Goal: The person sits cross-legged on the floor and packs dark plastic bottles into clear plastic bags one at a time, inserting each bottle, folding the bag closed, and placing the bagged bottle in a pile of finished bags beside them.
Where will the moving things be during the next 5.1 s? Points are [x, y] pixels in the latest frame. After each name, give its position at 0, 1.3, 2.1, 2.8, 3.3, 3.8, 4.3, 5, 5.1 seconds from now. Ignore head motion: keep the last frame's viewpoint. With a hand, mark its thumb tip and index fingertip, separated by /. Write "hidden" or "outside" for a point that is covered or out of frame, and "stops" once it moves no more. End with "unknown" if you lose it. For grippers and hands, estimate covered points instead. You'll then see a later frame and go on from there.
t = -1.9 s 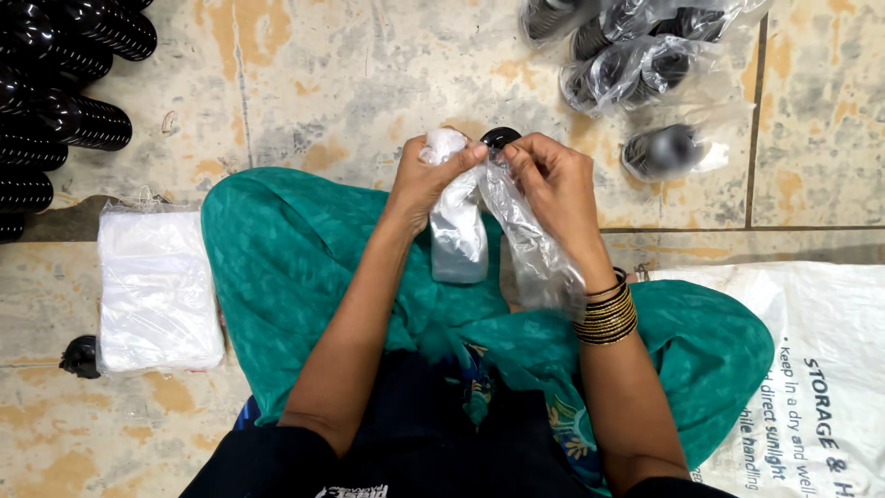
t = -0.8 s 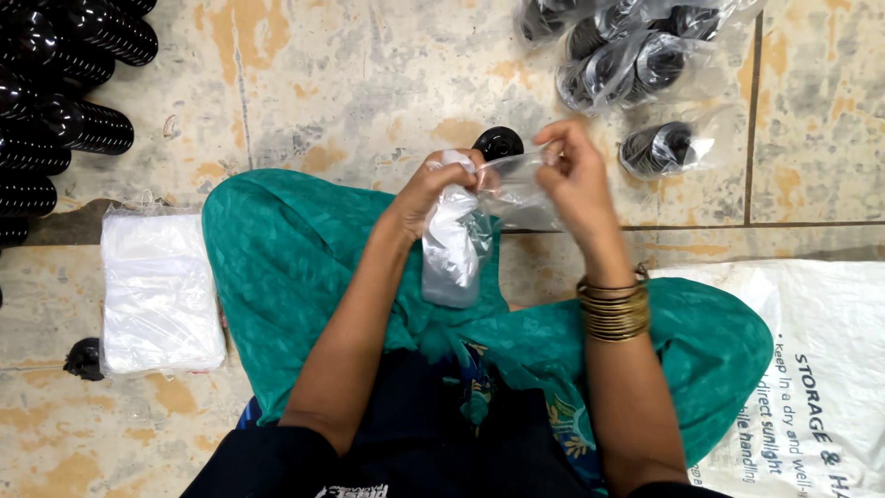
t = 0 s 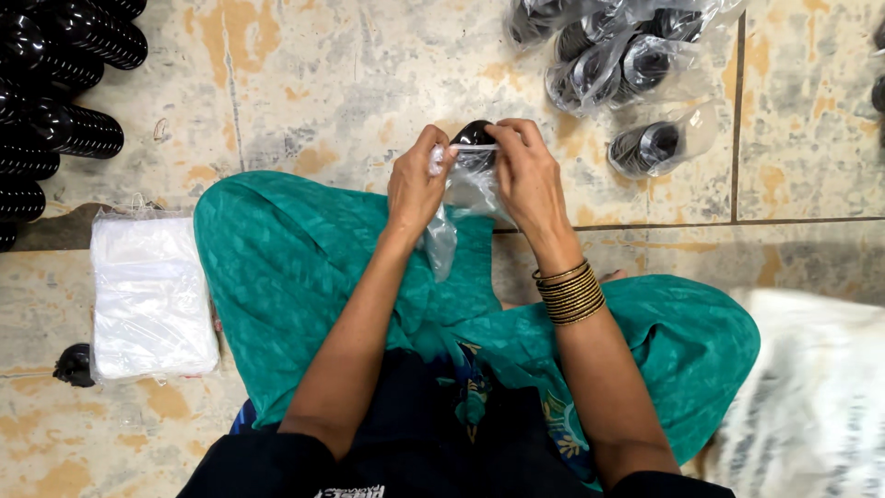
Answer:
bunch of clear plastic bags: [440, 232] [439, 228] [424, 229] [429, 230] [449, 231] [457, 182] [466, 124] [462, 172] [461, 175]
clear plastic bag: [476, 183] [463, 187] [455, 188] [465, 156] [605, 47] hidden hidden hidden hidden
black ribbed plastic bottle: [474, 141] [473, 164] [468, 170] [485, 161] [600, 47] hidden hidden hidden hidden
black ribbed plastic bottle: hidden hidden hidden hidden hidden [65, 44] [81, 46] [459, 87] [485, 131]
left hand: [456, 147]/[442, 145] [448, 133]/[446, 155] [435, 143]/[434, 144] [439, 165]/[428, 150] [468, 141]/[454, 131] [459, 114]/[451, 102] [480, 134]/[473, 120] [445, 113]/[446, 96] [443, 126]/[444, 91]
right hand: [502, 154]/[488, 128] [486, 161]/[483, 148] [476, 162]/[473, 148] [480, 174]/[463, 125] [580, 70]/outside [249, 92]/[189, 40] [105, 72]/[40, 9] [469, 109]/[466, 63] [489, 150]/[489, 107]

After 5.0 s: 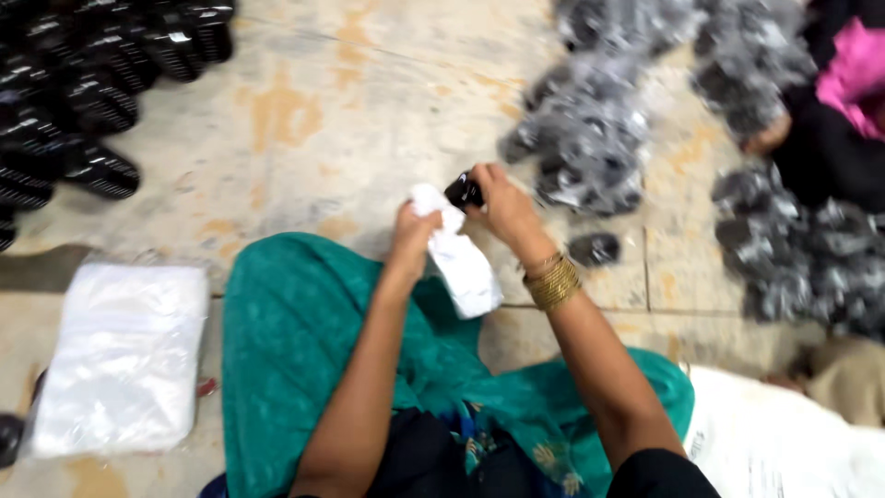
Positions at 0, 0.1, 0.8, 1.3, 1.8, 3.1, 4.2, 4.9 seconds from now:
bunch of clear plastic bags: [456, 256] [459, 258] [461, 278] [458, 280] [455, 292] [446, 297] [431, 309] [437, 312]
black ribbed plastic bottle: [465, 191] [483, 226] hidden hidden [500, 235] [500, 235] [500, 235] [486, 249]
clear plastic bag: hidden hidden hidden hidden [485, 260] [472, 280] [474, 273] [469, 282]
left hand: [448, 208]/[449, 195] [450, 218]/[452, 192] [456, 246]/[457, 222] [456, 220]/[456, 220] [470, 235]/[468, 229] [467, 241]/[460, 241] [454, 252]/[456, 249] [464, 226]/[440, 240]
right hand: [463, 207]/[468, 173] [478, 241]/[483, 209] [510, 237]/[505, 240] [474, 270]/[497, 242] [497, 239]/[503, 236] [484, 250]/[486, 240] [507, 251]/[504, 227] [485, 250]/[474, 228]

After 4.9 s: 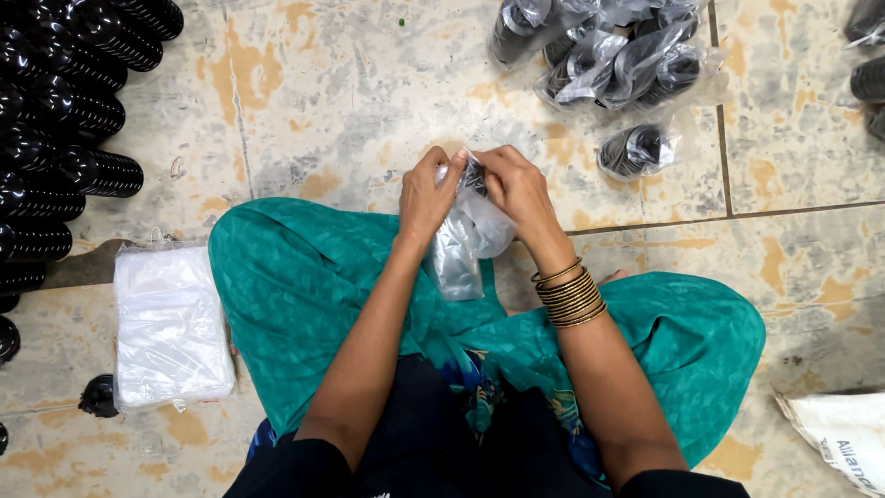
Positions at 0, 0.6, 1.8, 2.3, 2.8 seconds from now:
bunch of clear plastic bags: [454, 252] [459, 248] [485, 218] [480, 250] [465, 225]
black ribbed plastic bottle: [473, 174] [466, 185] [575, 59] hidden hidden
clear plastic bag: [481, 214] [488, 196] [596, 54] hidden hidden
left hand: [465, 151]/[446, 173] [455, 157]/[454, 176] [474, 161]/[472, 144] [492, 158]/[475, 132] [457, 145]/[459, 126]
right hand: [492, 174]/[473, 152] [472, 172]/[474, 159] [573, 58]/[567, 14] unknown

